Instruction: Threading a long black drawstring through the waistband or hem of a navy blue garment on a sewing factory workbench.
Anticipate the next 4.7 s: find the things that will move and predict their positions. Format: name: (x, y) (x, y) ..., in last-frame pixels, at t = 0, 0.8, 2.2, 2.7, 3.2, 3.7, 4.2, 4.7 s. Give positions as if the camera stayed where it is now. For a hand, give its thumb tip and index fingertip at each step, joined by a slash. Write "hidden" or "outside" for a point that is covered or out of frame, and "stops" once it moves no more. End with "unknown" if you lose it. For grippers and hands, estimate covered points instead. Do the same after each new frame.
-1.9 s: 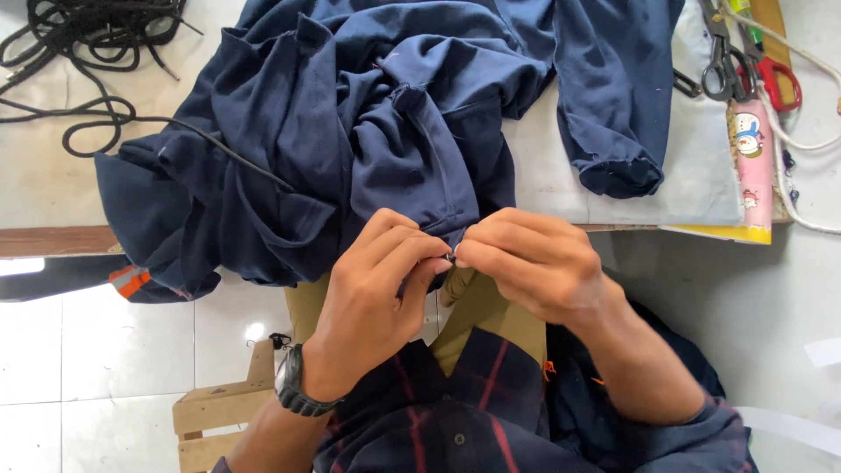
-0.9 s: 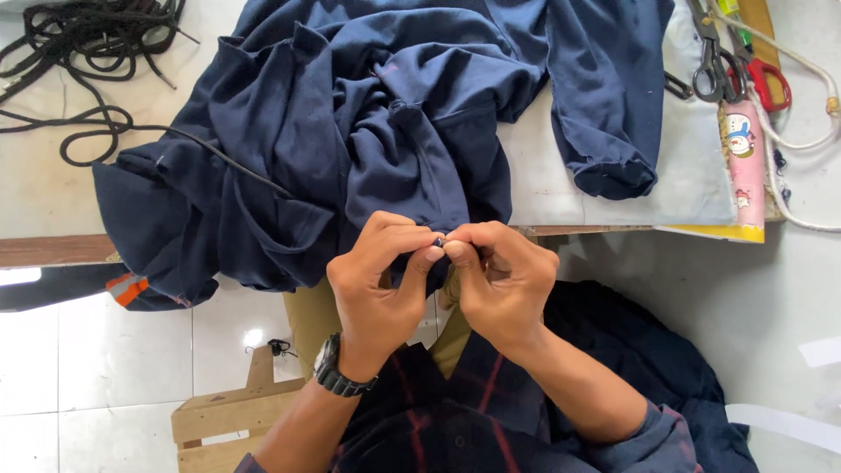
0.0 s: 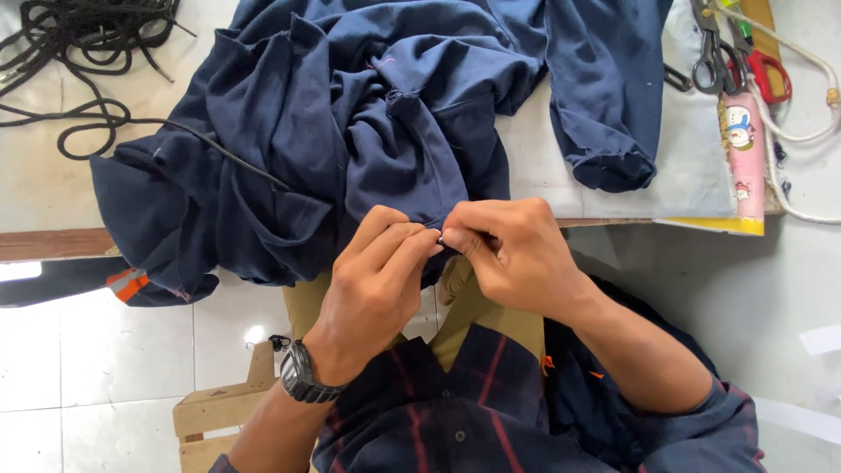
black drawstring with metal tips: (442, 239) (434, 228) (451, 254) (459, 241) (448, 256) (448, 255) (455, 260) (449, 276)
left hand: (430, 232)/(437, 236) (435, 235)/(430, 215) (443, 246)/(451, 253) (449, 242)/(447, 240) (437, 255)/(435, 252) (438, 246)/(430, 270) (439, 256)/(437, 257) (440, 272)/(435, 274)
right hand: (444, 218)/(463, 252) (438, 213)/(445, 235) (456, 248)/(452, 254) (468, 226)/(461, 239) (457, 255)/(454, 261) (451, 246)/(463, 267) (464, 256)/(458, 267) (454, 266)/(460, 288)

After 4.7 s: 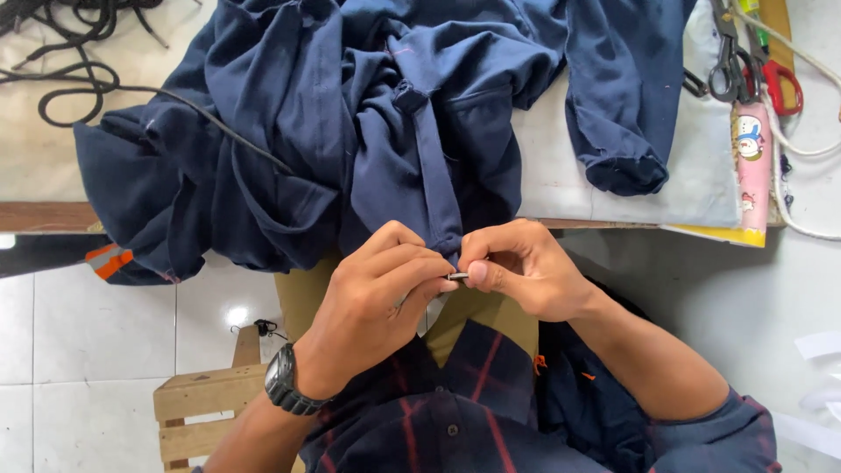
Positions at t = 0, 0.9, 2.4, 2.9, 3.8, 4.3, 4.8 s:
black drawstring with metal tips: (460, 276) (455, 264) (466, 270) (458, 276) (473, 284) (505, 257) (509, 257)
left hand: (452, 272)/(447, 274) (460, 265)/(455, 269) (442, 275)/(448, 273) (450, 279)/(448, 278) (453, 284)/(453, 289) (415, 270)/(418, 281) (474, 286)/(470, 292)
right hand: (467, 267)/(470, 289) (459, 248)/(462, 271) (460, 267)/(458, 277) (466, 265)/(477, 284) (476, 275)/(498, 296) (539, 253)/(535, 262) (550, 219)/(519, 231)

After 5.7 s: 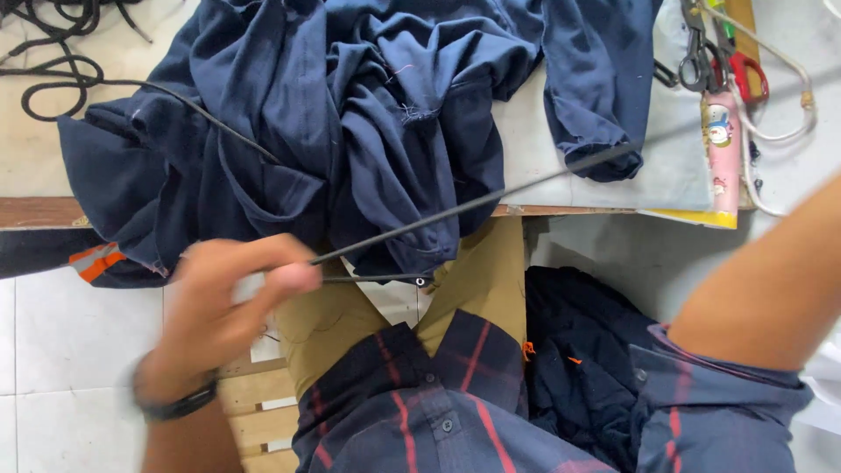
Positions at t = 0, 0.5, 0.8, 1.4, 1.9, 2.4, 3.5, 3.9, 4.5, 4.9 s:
black drawstring with metal tips: (420, 223) (440, 286) (447, 309) (460, 349) (492, 340) (514, 333) (476, 266) (469, 263) (463, 264) (466, 257)
left hand: (306, 274)/(308, 285) (285, 334)/(295, 313) (321, 387)/(336, 360) (461, 398)/(456, 406) (536, 444)/(520, 450) (536, 467)/outside (455, 266)/(459, 256) (452, 265)/(457, 264) (449, 262)/(458, 265) (451, 254)/(458, 258)

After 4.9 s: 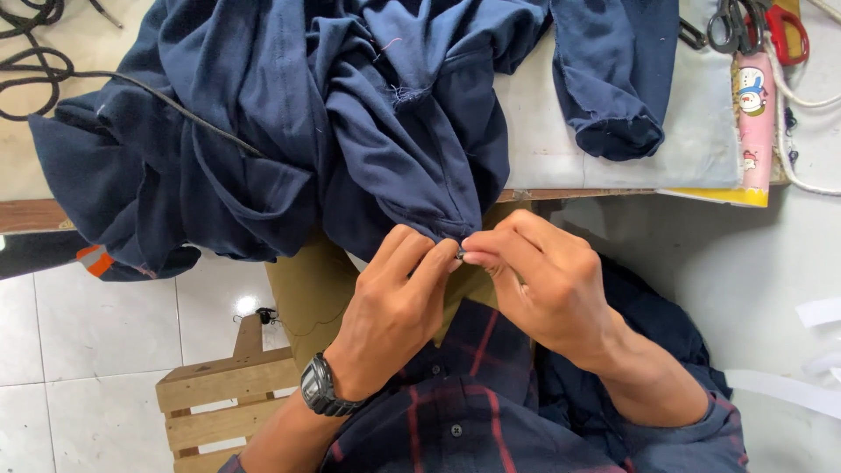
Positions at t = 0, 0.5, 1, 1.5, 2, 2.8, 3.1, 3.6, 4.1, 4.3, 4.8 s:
navy blue hoodie: (436, 76) (437, 78) (438, 77) (436, 76) (437, 75) (436, 78) (438, 76) (433, 76) (385, 77) (405, 59) (399, 75)
black drawstring with metal tips: (463, 255) (457, 251) (450, 246) (444, 241) (445, 250) (439, 256) (441, 248) (518, 203) (516, 225) (515, 232) (514, 247)
left hand: (447, 251)/(454, 255) (448, 245)/(442, 266) (443, 238)/(446, 242) (433, 243)/(438, 242) (432, 245)/(444, 242) (434, 247)/(442, 251) (432, 241)/(435, 248) (348, 214)/(361, 221) outside (124, 104)/(57, 114) (431, 195)/(412, 183)
right hand: (471, 239)/(469, 248) (467, 229)/(463, 247) (449, 232)/(455, 225) (454, 241)/(450, 233) (465, 238)/(454, 239) (445, 225)/(432, 246) (468, 220)/(433, 239) (506, 191)/(505, 193) (478, 168)/(491, 176) (493, 150)/(482, 183) (393, 244)/(399, 258)

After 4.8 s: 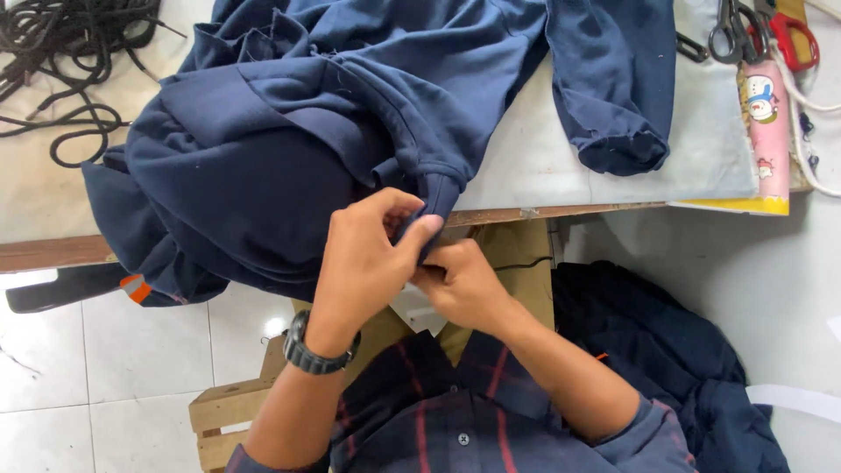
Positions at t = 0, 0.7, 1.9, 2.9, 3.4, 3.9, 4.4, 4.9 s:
black drawstring with metal tips: (523, 264) (548, 262) (463, 242) (438, 245) (446, 233) (443, 239) (439, 246) (436, 245)
left hand: (437, 218)/(419, 208) (408, 251)/(406, 245) (422, 239)/(432, 229) (427, 241)/(432, 245) (421, 239)/(421, 238) (427, 238)/(431, 243) stops
right hand: (406, 265)/(412, 278) (443, 228)/(481, 247) (472, 236)/(454, 233) (451, 236)/(446, 236) (452, 228)/(450, 218) (436, 227)/(432, 238) (443, 232)/(441, 244) (454, 239)/(442, 248)

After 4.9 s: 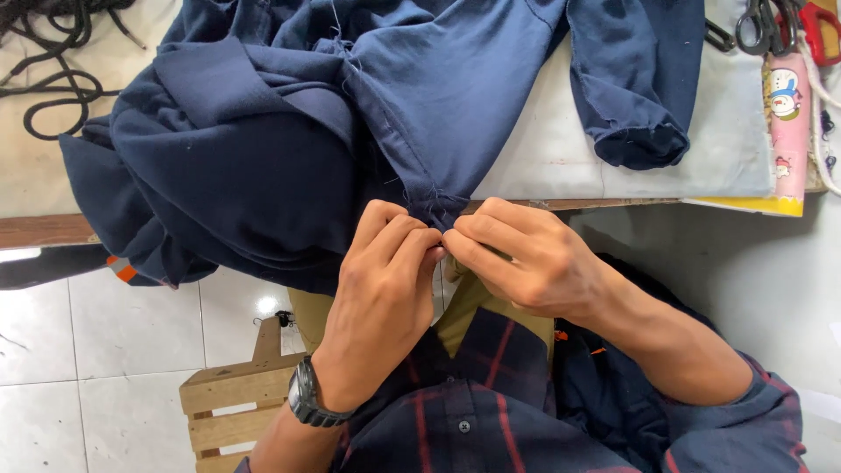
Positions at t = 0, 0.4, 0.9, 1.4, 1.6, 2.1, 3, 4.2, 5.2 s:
navy blue hoodie: (413, 97) (410, 96) (410, 98) (408, 97) (408, 100) (402, 102) stops
left hand: (435, 237)/(441, 243) (427, 241)/(432, 241) (434, 245)/(440, 246) (430, 247)/(437, 248) (435, 248)/(440, 251) (436, 251)/(440, 251) (423, 247)/(427, 247) (418, 248)/(414, 254) (453, 259)/(439, 243)
right hand: (464, 236)/(449, 243) (454, 223)/(440, 234) (461, 243)/(440, 243) (455, 230)/(450, 244) (449, 240)/(446, 246) (439, 241)/(437, 251) (444, 226)/(427, 240) (439, 242)/(430, 228) (460, 238)/(459, 245)

